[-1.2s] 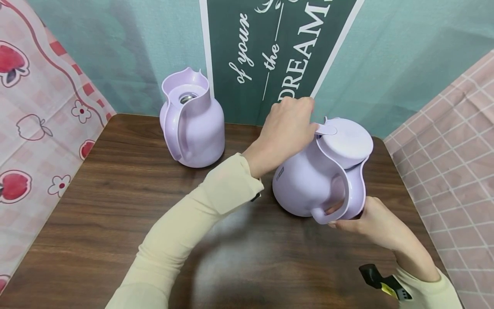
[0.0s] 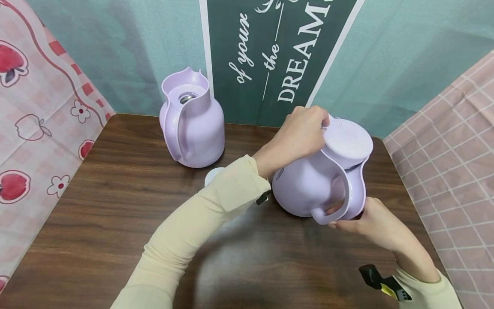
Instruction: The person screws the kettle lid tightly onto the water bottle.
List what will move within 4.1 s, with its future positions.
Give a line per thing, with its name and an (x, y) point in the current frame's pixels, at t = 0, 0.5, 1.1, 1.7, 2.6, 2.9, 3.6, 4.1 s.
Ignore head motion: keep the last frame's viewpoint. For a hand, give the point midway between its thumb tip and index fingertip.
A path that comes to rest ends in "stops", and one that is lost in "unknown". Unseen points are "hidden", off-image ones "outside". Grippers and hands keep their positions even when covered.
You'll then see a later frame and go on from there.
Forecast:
left hand: (329, 128) (335, 134) (333, 129) (335, 131) (335, 122) (337, 121) (336, 121) (342, 124)

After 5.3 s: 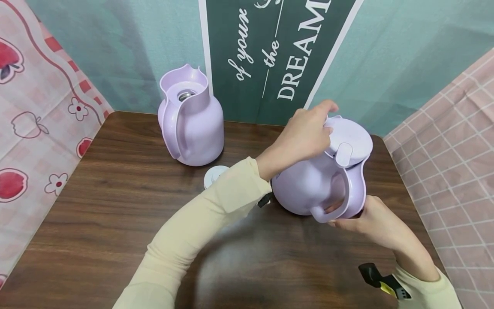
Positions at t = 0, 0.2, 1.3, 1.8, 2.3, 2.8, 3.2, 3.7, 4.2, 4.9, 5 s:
left hand: (342, 118) (339, 119) (337, 115) (333, 115) (328, 126) (333, 116) (334, 114) (345, 125) (344, 122) (344, 113) (343, 112)

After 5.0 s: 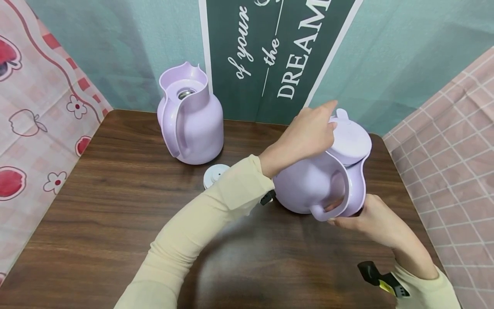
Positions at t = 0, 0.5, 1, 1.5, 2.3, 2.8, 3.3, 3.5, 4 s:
left hand: (344, 110) (343, 123) (347, 120) (342, 114) (345, 122) (344, 118) (344, 119) (343, 120) (340, 123)

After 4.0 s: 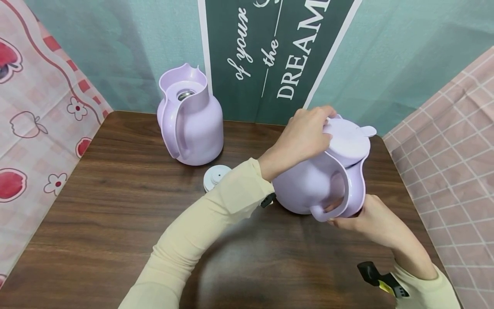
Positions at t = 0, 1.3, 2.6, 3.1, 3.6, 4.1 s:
left hand: (339, 124) (343, 147) (344, 145) (343, 142) (342, 143) (347, 145)

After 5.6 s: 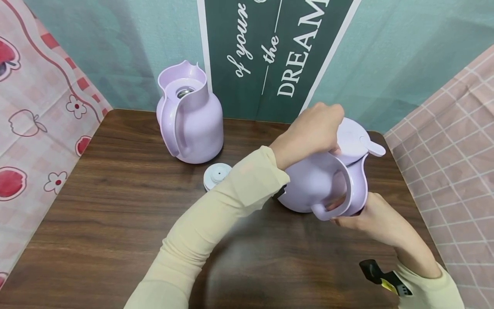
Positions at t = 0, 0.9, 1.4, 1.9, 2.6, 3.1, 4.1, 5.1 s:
left hand: (344, 142) (348, 144) (345, 144) (348, 146) (346, 144) (346, 144) (298, 171) (290, 193)

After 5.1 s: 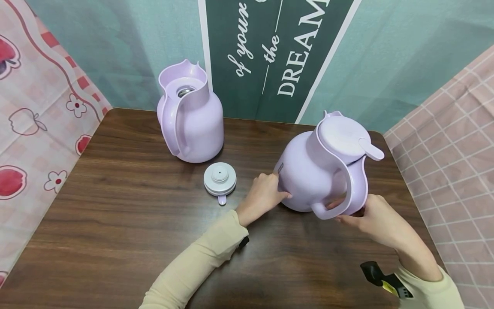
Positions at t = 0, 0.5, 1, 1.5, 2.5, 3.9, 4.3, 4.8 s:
lavender thermos kettle: (319, 169) (319, 169) (318, 169) (318, 167) (315, 152) (312, 137) (311, 131) (311, 128)
lavender kettle lid with tab: (345, 136) (345, 136) (345, 136) (344, 133) (342, 116) (339, 98) (338, 93) (336, 89)
left hand: (291, 192) (291, 191) (291, 190) (291, 188) (291, 164) (288, 152) (285, 152) (281, 153)
right hand: (343, 215) (344, 213) (343, 214) (344, 212) (335, 190) (329, 167) (331, 162) (332, 155)

